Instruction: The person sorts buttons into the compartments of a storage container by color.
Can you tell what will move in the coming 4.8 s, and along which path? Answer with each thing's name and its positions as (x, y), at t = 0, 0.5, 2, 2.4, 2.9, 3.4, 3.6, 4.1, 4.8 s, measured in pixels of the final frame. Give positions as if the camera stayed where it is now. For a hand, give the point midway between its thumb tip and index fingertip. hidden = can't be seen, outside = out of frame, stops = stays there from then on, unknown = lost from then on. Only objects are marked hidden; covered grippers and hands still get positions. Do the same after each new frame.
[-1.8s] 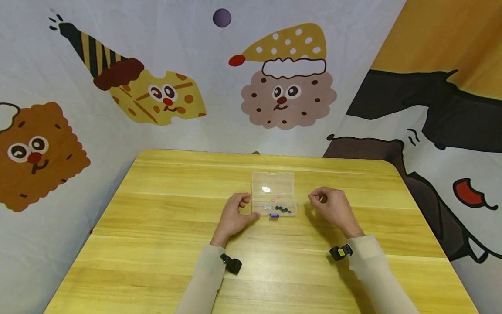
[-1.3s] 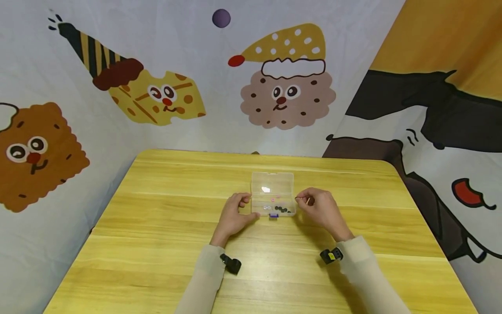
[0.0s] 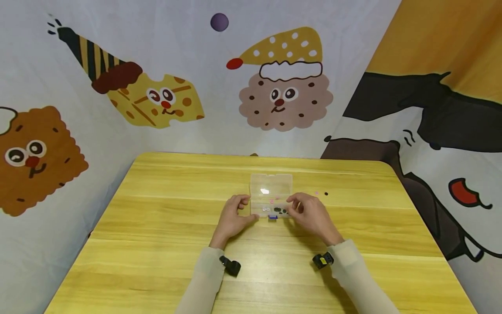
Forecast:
small black button: (326, 194) (326, 194) (326, 194) (326, 194) (326, 193) (325, 194) (325, 194) (324, 193) (297, 175)
right hand: (290, 206) (298, 201) (331, 195) (330, 195) (329, 195) (329, 196) (329, 196) (329, 196) (322, 190)

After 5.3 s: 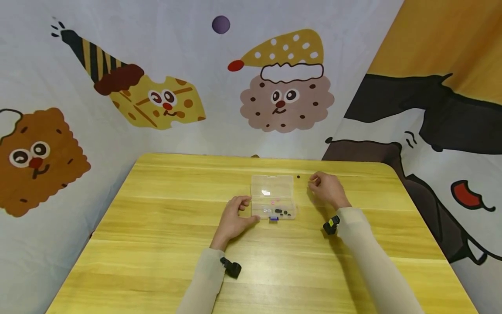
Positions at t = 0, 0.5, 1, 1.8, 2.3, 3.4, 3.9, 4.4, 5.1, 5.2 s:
small black button: (298, 176) (298, 176) (298, 177) hidden hidden (304, 181) (305, 183) (303, 189) (292, 201) (290, 202)
right hand: (311, 183) (302, 179) (300, 178) (301, 179) (306, 181) (307, 183) (307, 184) (306, 191) (295, 204) (293, 205)

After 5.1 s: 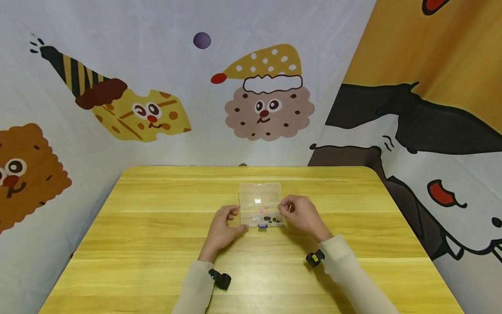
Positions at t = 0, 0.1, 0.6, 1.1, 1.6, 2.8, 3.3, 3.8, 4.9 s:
right hand: (282, 209) (280, 211) (277, 216) (277, 213) (286, 206) (306, 208) stops

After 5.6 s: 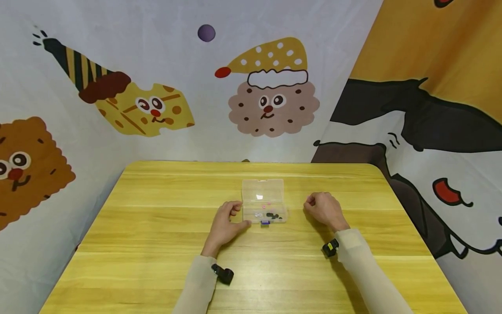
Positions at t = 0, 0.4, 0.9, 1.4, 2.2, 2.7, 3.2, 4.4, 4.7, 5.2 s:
pink button: (305, 205) (304, 205) (298, 204) (293, 200) (285, 199) (278, 195) hidden hidden hidden hidden
right hand: (309, 205) (309, 204) (302, 204) (296, 203) (288, 201) (281, 196) (281, 195) (308, 191) (311, 195) (311, 200)

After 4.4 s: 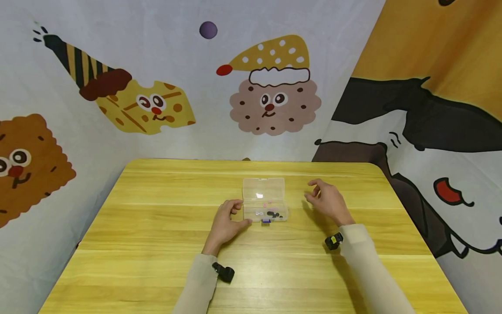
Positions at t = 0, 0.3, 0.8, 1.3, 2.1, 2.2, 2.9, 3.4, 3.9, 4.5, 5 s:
pink button: hidden (310, 196) (310, 196) (309, 197) (308, 197) (308, 197) (305, 195) (297, 193) (283, 193) (274, 197) (273, 205)
right hand: (308, 190) (312, 194) (311, 199) (311, 197) (312, 198) (312, 198) (309, 197) (299, 195) (286, 196) (277, 198) unknown

